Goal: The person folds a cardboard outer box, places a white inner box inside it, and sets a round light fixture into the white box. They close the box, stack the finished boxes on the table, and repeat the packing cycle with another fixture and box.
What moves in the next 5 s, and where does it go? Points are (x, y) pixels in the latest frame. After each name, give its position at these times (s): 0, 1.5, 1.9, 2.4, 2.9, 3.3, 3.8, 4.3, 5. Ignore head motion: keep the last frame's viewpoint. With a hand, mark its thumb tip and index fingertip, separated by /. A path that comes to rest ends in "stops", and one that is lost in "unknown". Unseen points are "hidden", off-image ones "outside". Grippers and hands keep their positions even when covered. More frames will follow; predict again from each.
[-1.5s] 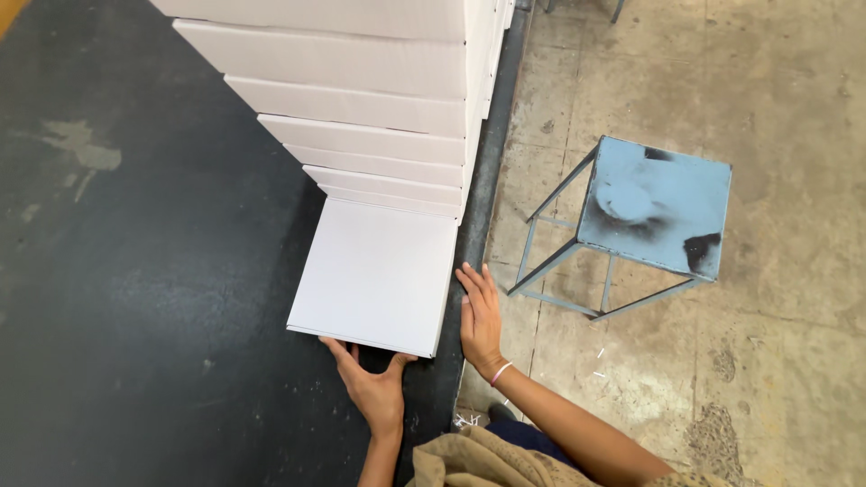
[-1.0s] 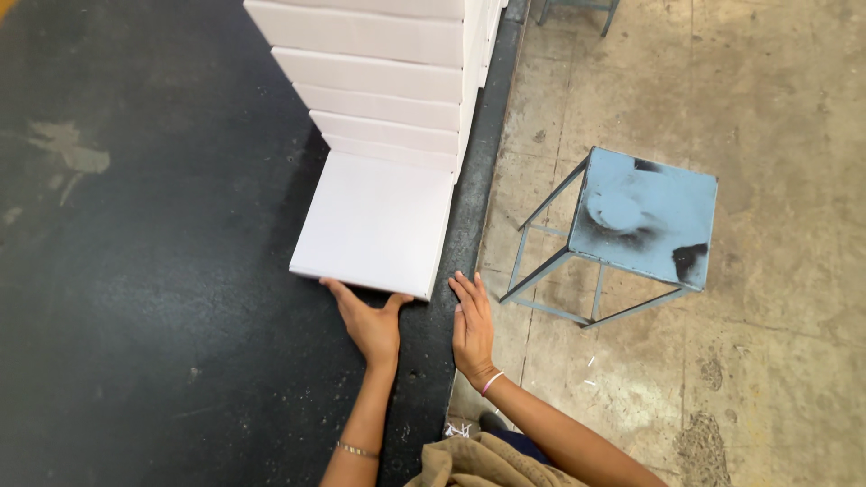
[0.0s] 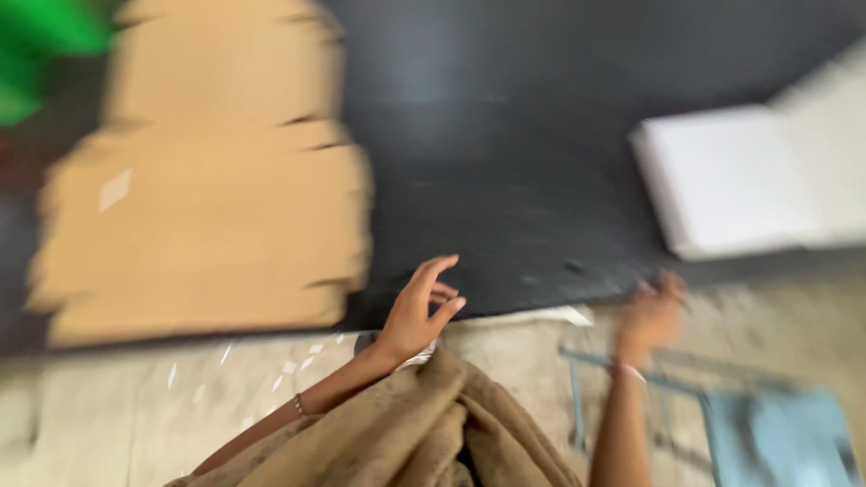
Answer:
folding cardboard box, white outside: (203, 203) (179, 223) (186, 187) (188, 207) (184, 213) (217, 214) (240, 217) (234, 221) (171, 240)
left hand: (459, 300)/(452, 256) (95, 272)/(76, 253) (109, 271)/(95, 249) (125, 294)/(125, 268) (193, 298)/(169, 259) (161, 233)/(163, 226) (172, 174)/(124, 140) (204, 177)/(209, 158) outside/(18, 295)
right hand: (644, 287)/(665, 278) (250, 317)/(260, 272) (324, 247)/(381, 230) (358, 251)/(369, 224) (250, 292)/(269, 250) (299, 222)/(311, 218) (296, 179)/(333, 153) (251, 170)/(264, 155) (348, 274)/(341, 269)

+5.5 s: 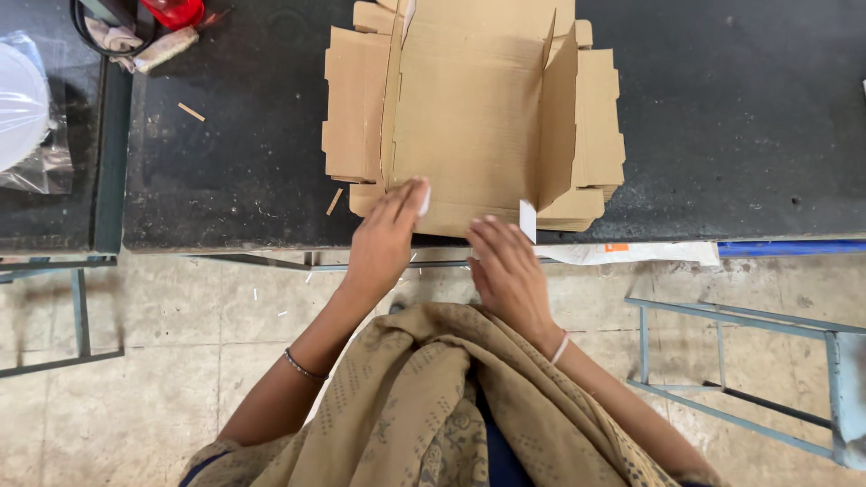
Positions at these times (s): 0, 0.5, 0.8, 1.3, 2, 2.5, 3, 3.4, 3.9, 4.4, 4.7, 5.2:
folding cardboard box, white outside: (471, 129) (484, 113) (486, 108) (476, 101) (477, 104) (488, 116) (494, 116) (485, 99) (506, 92) (459, 68) (447, 62) (470, 89)
left hand: (414, 215)/(421, 181) (318, 101)/(329, 79) outside/(404, 1) outside/(406, 23) outside/(413, 31) (407, 56)/(411, 58) (419, 88)/(402, 51) (415, 96)/(382, 62) (493, 176)/(474, 155) (375, 65)/(390, 41) (466, 161)/(470, 152) (458, 167)/(440, 153)
right hand: (471, 260)/(472, 230) (499, 194)/(492, 190) (504, 198)/(496, 193) (499, 200)/(486, 189) (489, 199)/(482, 192) (470, 213)/(424, 179) (455, 217)/(471, 209) (438, 195)/(448, 174) (493, 182)/(511, 177) (597, 145)/(577, 112) (573, 86)/(551, 78) (548, 164)/(540, 146)

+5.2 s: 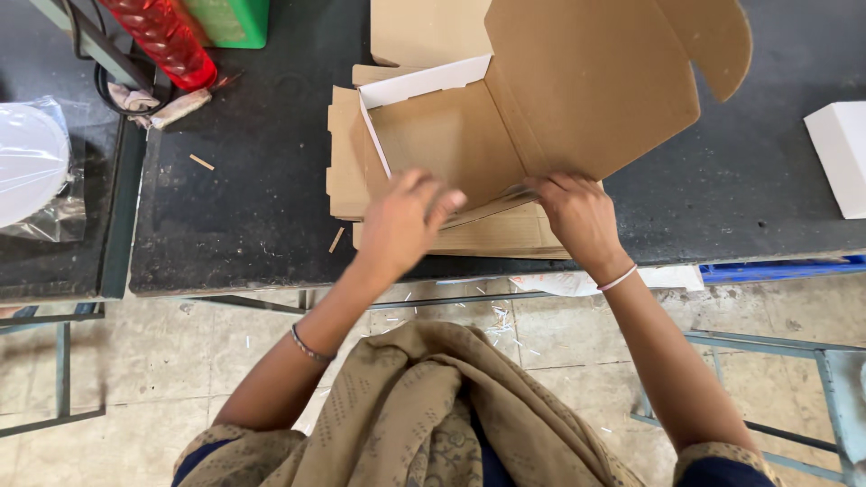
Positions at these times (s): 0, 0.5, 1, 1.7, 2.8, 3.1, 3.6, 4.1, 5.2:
round white light fixture in plastic bag: hidden hidden hidden hidden (37, 149) (32, 174) (41, 185) (125, 203) (332, 144)
round white light fixture in plastic bag: (27, 162) (27, 162) (27, 162) (27, 162) (53, 178) (47, 204) (79, 181) (162, 199) (209, 135)
left hand: (457, 202)/(439, 190) (458, 205)/(444, 200) (463, 201)/(462, 189) (509, 197)/(495, 196) outside outside (26, 216)/(22, 220) (99, 235)/(82, 221) (259, 164)/(200, 86)
right hand: (538, 197)/(529, 181) (523, 182)/(517, 173) (505, 195)/(492, 170) (512, 189)/(510, 174) (442, 165)/(434, 162) (429, 179)/(423, 175) (309, 206)/(296, 201) (197, 155)/(192, 162) (374, 173)/(403, 129)

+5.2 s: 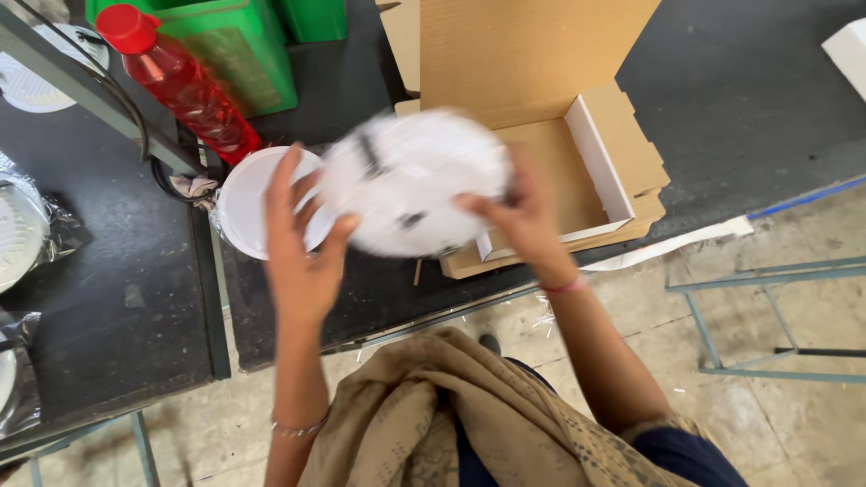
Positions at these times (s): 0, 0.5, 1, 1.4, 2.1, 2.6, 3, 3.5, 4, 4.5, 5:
folding cardboard box, white outside: (548, 156) (548, 156) (530, 146) (536, 182) (547, 146) (541, 72) (540, 61) (541, 54) (554, 64) (541, 63) (541, 64)
round white light fixture in plastic bag: (415, 183) (527, 180) (527, 180) hidden hidden hidden hidden hidden hidden hidden hidden
left hand: (359, 221)/(296, 160) (430, 120)/(381, 83) (450, 37)/outside (452, 203)/(470, 181) (478, 172)/(453, 129) (448, 29)/(443, 13) outside outside (469, 48)/(474, 19) (481, 66)/(478, 29) (494, 81)/(466, 10)
right hand: (464, 201)/(480, 151) (591, 135)/(615, 109) (609, 33)/outside (632, 170)/(602, 155) (649, 143)/(648, 86) (650, 18)/outside outside outside (650, 30)/outside (621, 59)/(645, 5) (623, 122)/(632, 119)

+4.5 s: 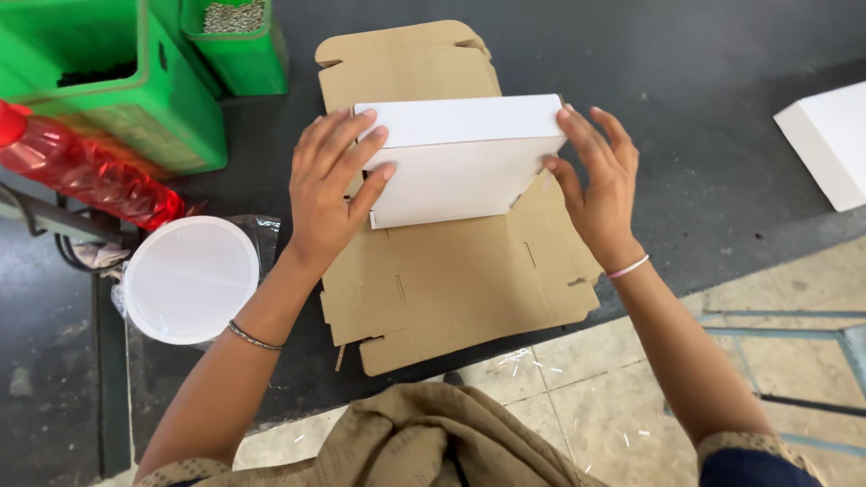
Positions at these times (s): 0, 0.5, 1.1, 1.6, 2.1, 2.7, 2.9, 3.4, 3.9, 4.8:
folding cardboard box, white outside: (460, 158) (456, 165) (655, 180) outside outside outside outside outside outside hidden
left hand: (391, 166)/(381, 134) (407, 179)/(373, 109) (622, 210)/(588, 143) (822, 204)/(770, 166) outside (815, 197)/outside (846, 200)/outside (817, 91)/(775, 81) (840, 89)/(805, 80) (341, 297)/(293, 302)
right hand: (543, 158)/(563, 111) (547, 219)/(556, 217) (584, 336)/(581, 321) (786, 270)/(818, 260) (764, 287)/(768, 281) (760, 371)/(755, 367) (758, 362)/(752, 356) (860, 205)/outside (836, 204)/outside (595, 246)/(604, 217)

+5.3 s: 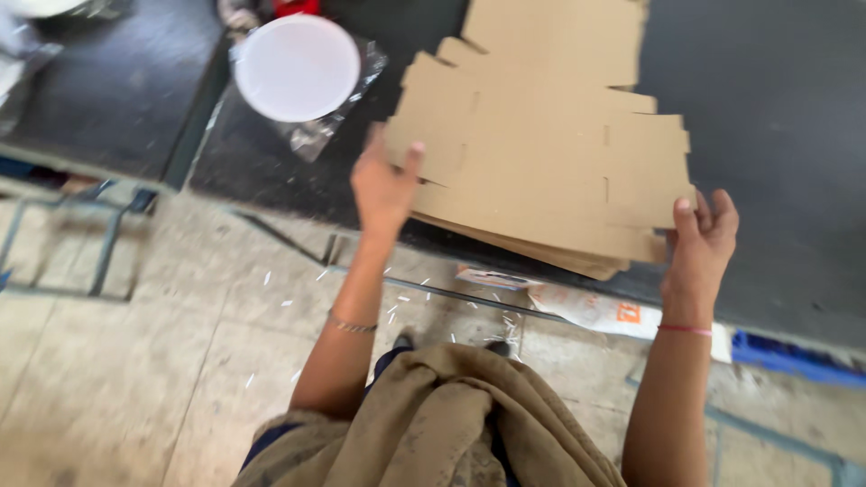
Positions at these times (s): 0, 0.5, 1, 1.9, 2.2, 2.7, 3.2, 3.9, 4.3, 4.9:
folding cardboard box, white outside: (541, 142) (538, 137) (532, 135) (529, 144) (532, 145) (530, 153) (522, 149) (542, 151) (545, 149) (546, 133)
left hand: (417, 152)/(397, 131) (435, 175)/(430, 146) (511, 209)/(506, 186) (518, 109)/(519, 97) (499, 30)/(495, 64) (362, 152)/(378, 157) (469, 228)/(484, 192) (404, 112)/(426, 109) (471, 36)/(503, 45) (473, 63)/(465, 46)
right hand: (692, 206)/(706, 197) (636, 232)/(659, 201) (551, 190)/(551, 177) (558, 116)/(565, 97) (631, 62)/(589, 89) (699, 228)/(659, 220) (520, 279)/(531, 257) (567, 233)/(562, 224) (569, 248)/(557, 237) (560, 213)/(551, 202)

